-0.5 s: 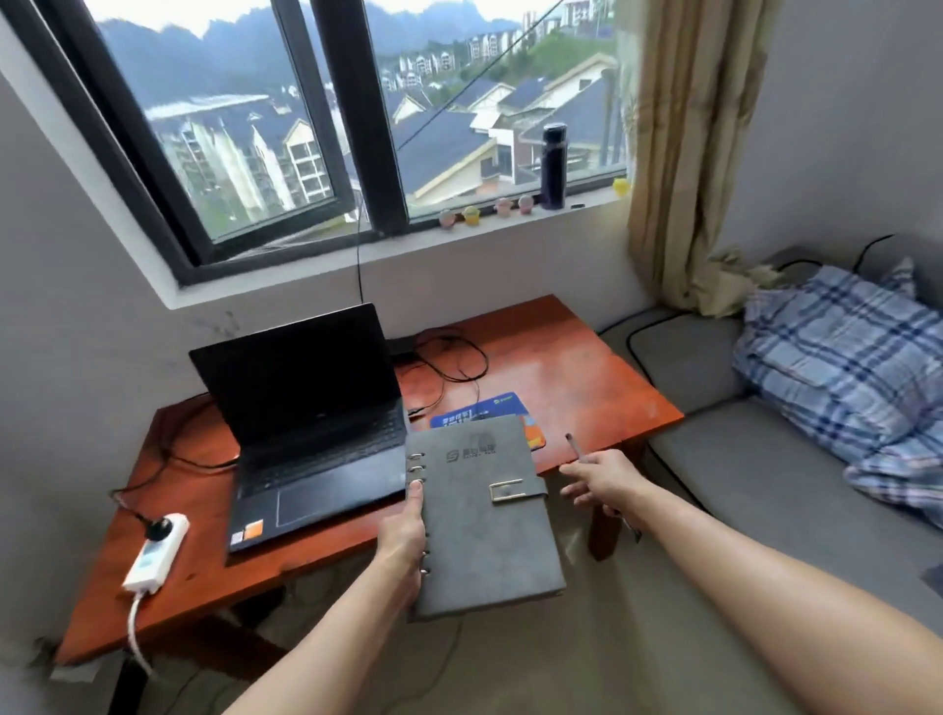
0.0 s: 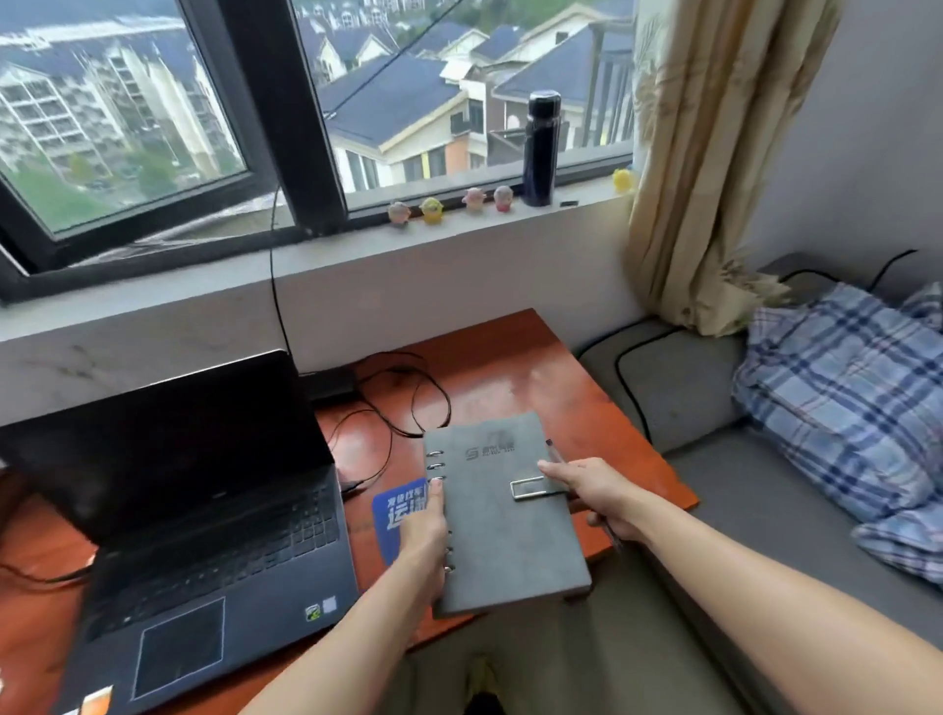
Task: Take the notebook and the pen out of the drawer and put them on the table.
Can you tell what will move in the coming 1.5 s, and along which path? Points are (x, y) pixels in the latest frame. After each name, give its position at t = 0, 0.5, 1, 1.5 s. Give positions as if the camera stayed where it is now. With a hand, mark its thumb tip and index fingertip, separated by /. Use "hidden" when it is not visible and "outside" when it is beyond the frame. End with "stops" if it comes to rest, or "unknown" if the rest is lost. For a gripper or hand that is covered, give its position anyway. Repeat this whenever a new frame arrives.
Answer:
gray notebook with metal clasp: (504, 512) (549, 448) stops
pen: (586, 497) (605, 431) (591, 426) (592, 435)
left hand: (437, 476)/(455, 512) (508, 480)/(509, 469) (529, 484)/(512, 473) (532, 468)/(513, 451)
right hand: (537, 468)/(542, 488) (569, 422)/(569, 427) (561, 424)/(566, 429) (588, 429)/(583, 423)

